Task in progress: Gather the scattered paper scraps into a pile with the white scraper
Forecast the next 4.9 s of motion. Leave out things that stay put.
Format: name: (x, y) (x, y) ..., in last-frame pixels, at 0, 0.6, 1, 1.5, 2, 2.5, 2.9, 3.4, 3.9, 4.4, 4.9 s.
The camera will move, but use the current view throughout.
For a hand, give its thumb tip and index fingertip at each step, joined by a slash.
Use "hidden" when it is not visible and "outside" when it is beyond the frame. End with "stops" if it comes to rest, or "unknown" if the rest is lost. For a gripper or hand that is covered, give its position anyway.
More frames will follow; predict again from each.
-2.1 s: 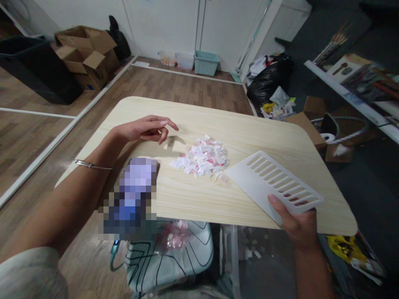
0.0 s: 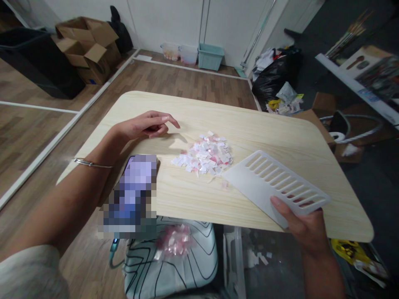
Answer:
white slotted plastic scraper: (275, 186) (274, 186) (275, 187) (281, 184) (283, 181) (287, 174) (293, 203) (271, 230) (266, 241) (259, 231) (251, 240)
right hand: (268, 197)/(268, 191) (266, 193)/(267, 193) (268, 194)/(272, 190) (271, 192)/(280, 189) (271, 188)/(280, 189) (275, 183)/(285, 183) (283, 211)/(297, 211) (266, 233)/(273, 231) (255, 245)/(265, 237) (246, 237)/(256, 232) (242, 244)/(247, 239)

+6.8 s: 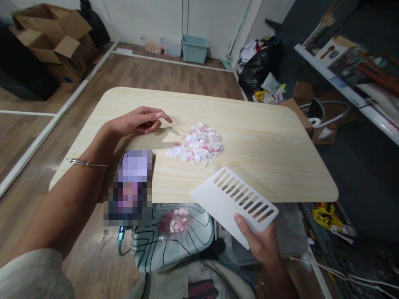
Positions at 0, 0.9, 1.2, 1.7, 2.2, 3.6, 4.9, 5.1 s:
white slotted plastic scraper: (234, 203) (238, 195) (235, 198) (234, 201) (238, 220) (214, 202) (214, 204) (214, 193)
right hand: (234, 210)/(232, 210) (235, 201)/(237, 199) (233, 203)/(233, 201) (230, 208)/(229, 208) (229, 214)/(220, 208) (212, 203)/(201, 203) (210, 206)/(206, 208) (212, 201)/(216, 208)

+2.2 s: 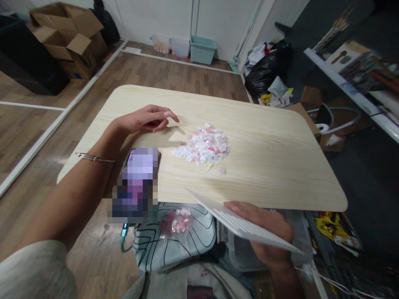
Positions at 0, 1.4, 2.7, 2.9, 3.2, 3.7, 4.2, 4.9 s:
white slotted plastic scraper: (243, 224) (218, 205) (218, 206) (218, 195) (225, 198) (237, 202) (289, 181) (252, 192)
left hand: (174, 115)/(177, 126) (174, 115)/(178, 126) (175, 116)/(178, 127) (175, 116)/(178, 126) (176, 117)/(178, 126) (175, 117)/(179, 127) (175, 117)/(178, 126) (176, 117)/(157, 129)
right hand: (234, 218)/(225, 211) (216, 206)/(205, 204) (214, 208)/(210, 210) (216, 203)/(219, 211) unknown

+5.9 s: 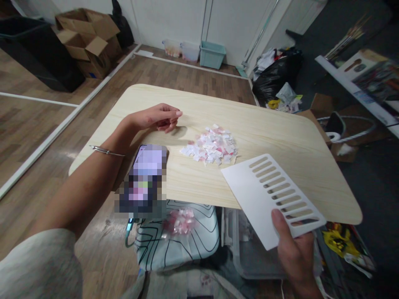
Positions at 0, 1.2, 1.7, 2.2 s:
white slotted plastic scraper: (272, 199) (263, 203) (266, 210) (271, 219)
left hand: (186, 116)/(168, 124) (162, 147)/(157, 146) (159, 147)/(151, 150) (146, 131)/(135, 139)
right hand: (268, 206)/(271, 199) (266, 213)/(250, 207) (270, 218)/(252, 222) (273, 228)/(256, 230)

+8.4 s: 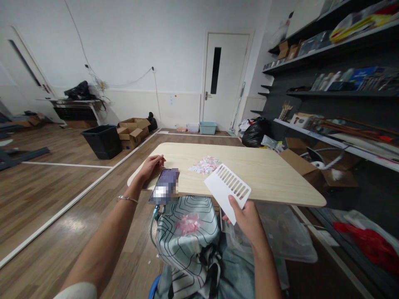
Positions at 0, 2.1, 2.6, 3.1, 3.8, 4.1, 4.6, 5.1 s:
white slotted plastic scraper: (227, 190) (245, 187) (229, 180) (228, 176) (234, 183) (240, 185) (235, 183) (236, 185)
right hand: (223, 192)/(225, 206) (238, 190)/(236, 199) (225, 184)/(226, 190) (226, 181)/(227, 188) (234, 189)/(234, 196) (237, 191)/(238, 199) (233, 188)/(234, 199) (235, 192)/(236, 200)

